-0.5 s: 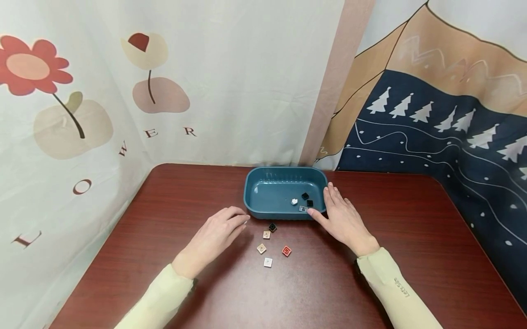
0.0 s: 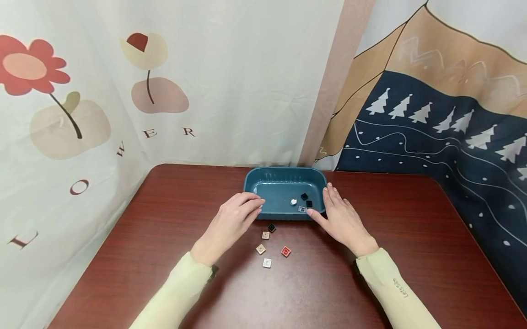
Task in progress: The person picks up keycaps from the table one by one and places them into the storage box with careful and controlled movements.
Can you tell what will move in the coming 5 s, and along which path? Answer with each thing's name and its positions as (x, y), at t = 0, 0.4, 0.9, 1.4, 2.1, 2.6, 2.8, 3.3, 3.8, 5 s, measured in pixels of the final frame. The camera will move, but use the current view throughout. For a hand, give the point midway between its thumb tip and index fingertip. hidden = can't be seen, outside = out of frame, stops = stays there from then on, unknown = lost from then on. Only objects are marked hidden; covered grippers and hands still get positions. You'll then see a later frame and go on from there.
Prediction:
white keycap: hidden hidden (275, 194) (277, 193) (276, 199) (275, 204) stops
left hand: (256, 208) (265, 199) (271, 194) (271, 193) (274, 192) (274, 199) (276, 208) (279, 233) (280, 255) (264, 272)

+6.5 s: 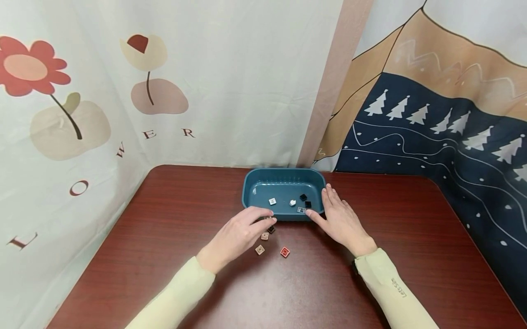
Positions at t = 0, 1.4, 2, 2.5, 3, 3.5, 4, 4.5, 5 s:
left hand: (265, 225) (269, 191) (267, 189) (264, 194) (267, 183) (269, 187) (275, 204) (284, 225) (290, 248)

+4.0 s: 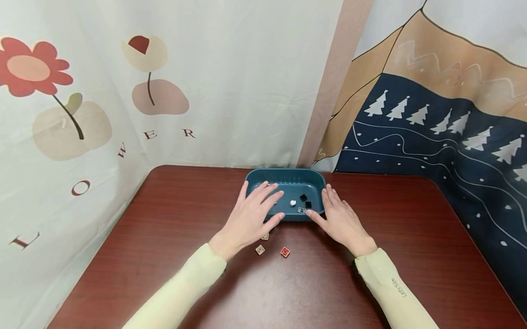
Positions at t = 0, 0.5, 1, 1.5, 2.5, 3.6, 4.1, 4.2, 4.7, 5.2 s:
left hand: (275, 204) (284, 225) (290, 248) (291, 257) (279, 258) (273, 251) (277, 232) (276, 228) (280, 211) (280, 198)

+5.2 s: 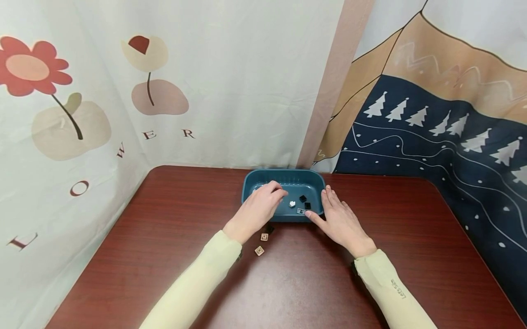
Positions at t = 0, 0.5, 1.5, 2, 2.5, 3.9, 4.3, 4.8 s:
left hand: (279, 199) (279, 196) (283, 194) (281, 194) (279, 205) (265, 254) (260, 261) (253, 257)

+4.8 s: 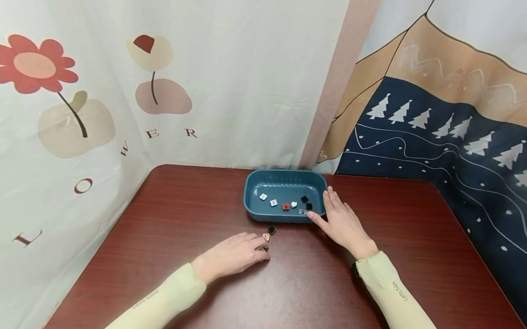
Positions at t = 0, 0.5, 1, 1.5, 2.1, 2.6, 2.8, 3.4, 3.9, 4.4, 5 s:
left hand: (255, 257) (252, 254) (251, 253) (254, 249) (259, 233) (269, 211) (274, 205) (278, 197) (278, 196) (277, 198) (271, 188)

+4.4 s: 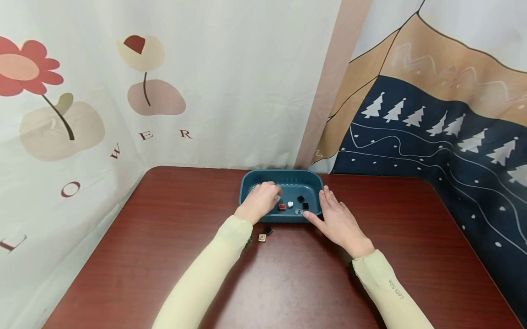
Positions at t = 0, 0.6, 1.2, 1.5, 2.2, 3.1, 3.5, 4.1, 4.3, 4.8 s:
left hand: (273, 198) (266, 188) (249, 193) (244, 196) unknown

